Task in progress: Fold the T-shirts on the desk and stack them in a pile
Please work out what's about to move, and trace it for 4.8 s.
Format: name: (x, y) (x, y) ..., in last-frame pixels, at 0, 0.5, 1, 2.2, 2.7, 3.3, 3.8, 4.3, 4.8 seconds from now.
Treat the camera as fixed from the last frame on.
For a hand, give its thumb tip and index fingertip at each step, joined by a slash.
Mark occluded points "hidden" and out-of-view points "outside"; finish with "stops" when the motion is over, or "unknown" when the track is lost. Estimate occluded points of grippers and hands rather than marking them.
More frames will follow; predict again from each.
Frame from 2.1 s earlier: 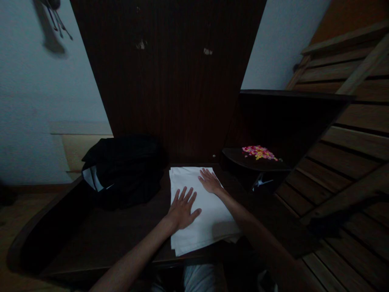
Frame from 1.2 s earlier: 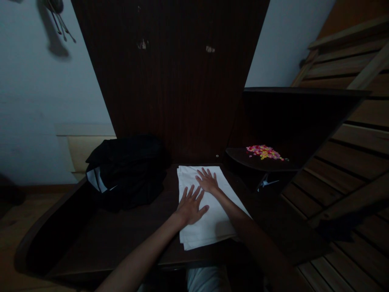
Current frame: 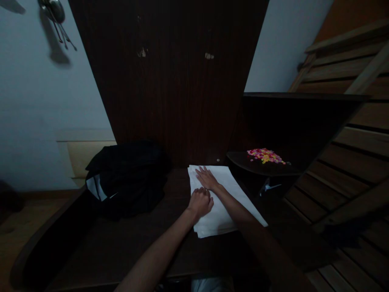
black Nike T-shirt: (128, 177) (128, 177) (131, 176) (135, 177) (166, 171) (181, 170) (184, 174) (188, 174) (179, 188)
left hand: (213, 199)/(209, 196) (150, 170)/(149, 158) (136, 165)/(135, 157) (154, 164)/(152, 155) (169, 144)/(165, 152) (171, 163)/(166, 160) (165, 159)/(166, 157) (168, 155)/(161, 167) (144, 165)/(153, 160)
right hand: (197, 176)/(196, 170) (189, 179)/(189, 173) (190, 180)/(194, 172) unknown

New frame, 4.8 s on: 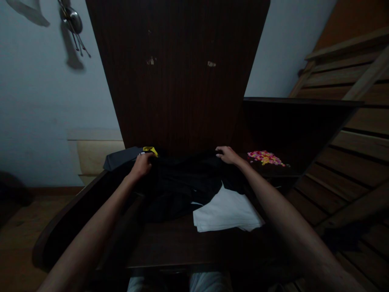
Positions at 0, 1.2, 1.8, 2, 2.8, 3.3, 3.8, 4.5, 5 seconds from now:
black Nike T-shirt: (181, 185) (183, 190) (184, 194) (184, 196) (190, 189) (186, 196) (186, 193) (182, 200) (190, 207)
left hand: (149, 163)/(157, 159) (166, 165)/(165, 166) (173, 173)/(176, 173) (178, 179)/(178, 178) (182, 178)/(177, 177) (181, 175)/(178, 175) (181, 210)/(177, 205) (164, 196)/(161, 200) (188, 233)/(189, 226)
right hand: (218, 155)/(215, 155) (213, 172)/(214, 169) (207, 171)/(202, 168) (206, 176)/(204, 174) (213, 166)/(210, 163) (206, 182)/(211, 186) (211, 192)/(216, 190) (219, 169)/(222, 173) (205, 188)/(203, 188)

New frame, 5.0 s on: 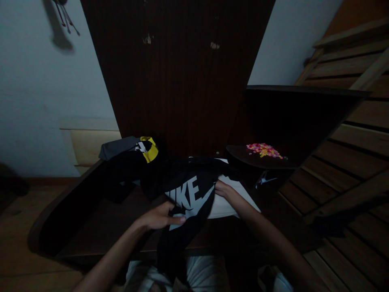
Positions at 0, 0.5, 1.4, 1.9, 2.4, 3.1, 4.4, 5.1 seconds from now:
black Nike T-shirt: (187, 197) (186, 186) (191, 200) (191, 200) (197, 206) (192, 209) (197, 211) (202, 216)
left hand: (186, 220)/(187, 215) (161, 184)/(163, 185) (153, 173)/(147, 167) (180, 213)/(179, 198) (186, 219)/(180, 222) (184, 181)/(178, 171) unknown
right hand: (202, 179)/(200, 179) (214, 166)/(218, 170) (215, 165)/(216, 165) (201, 186)/(198, 177) (213, 187)/(209, 190) (206, 171)/(206, 168) (241, 185)/(238, 189) (252, 214)/(242, 211)

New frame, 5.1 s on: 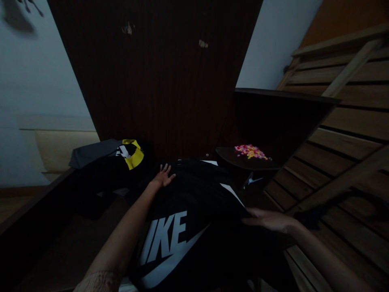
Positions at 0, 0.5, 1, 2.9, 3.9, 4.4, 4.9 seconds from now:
left hand: (174, 174)/(169, 167) (162, 171)/(163, 165) (150, 171)/(148, 162) (146, 162)/(149, 158) (159, 188)/(158, 176) (142, 194)/(153, 189) (163, 179)/(164, 174)
right hand: (242, 220)/(232, 216) (209, 171)/(212, 176) (205, 166)/(206, 166) unknown

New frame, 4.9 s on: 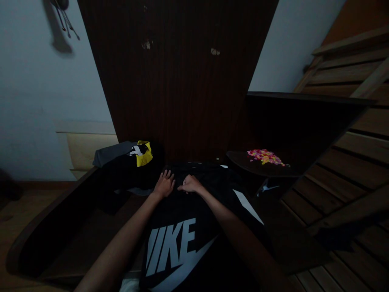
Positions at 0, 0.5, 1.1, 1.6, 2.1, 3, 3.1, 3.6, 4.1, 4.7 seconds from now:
left hand: (173, 181)/(174, 175) (182, 187)/(179, 180) (180, 185)/(175, 177) (186, 183)/(177, 175) (198, 186)/(194, 175) (202, 200)/(203, 188) (205, 183)/(205, 179) (213, 180)/(208, 170) (199, 174)/(198, 167) (235, 199)/(224, 196)
right hand: (179, 188)/(183, 191) (173, 171)/(171, 166) (164, 167)/(164, 164) (197, 166)/(197, 168) (228, 199)/(233, 202) (240, 182)/(241, 183) (236, 179)/(239, 177) (221, 173)/(218, 174) (219, 170)/(213, 167) (215, 166)/(215, 166)

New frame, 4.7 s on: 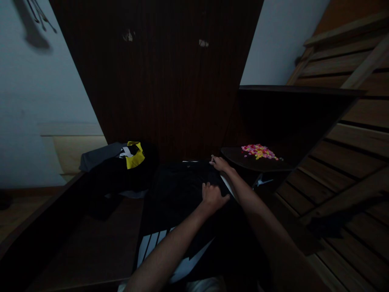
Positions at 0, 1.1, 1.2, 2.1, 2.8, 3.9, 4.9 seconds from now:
left hand: (230, 196)/(220, 193) (173, 180)/(172, 180) (171, 183)/(169, 181) (174, 176)/(171, 179) (169, 178)/(166, 171) (160, 168)/(157, 170) (155, 168)/(155, 166)
right hand: (210, 163)/(210, 163) (214, 172)/(220, 169) (215, 180)/(222, 175) (223, 193)/(219, 186) (210, 174)/(210, 171) (215, 171)/(216, 169) (216, 165)/(218, 168)

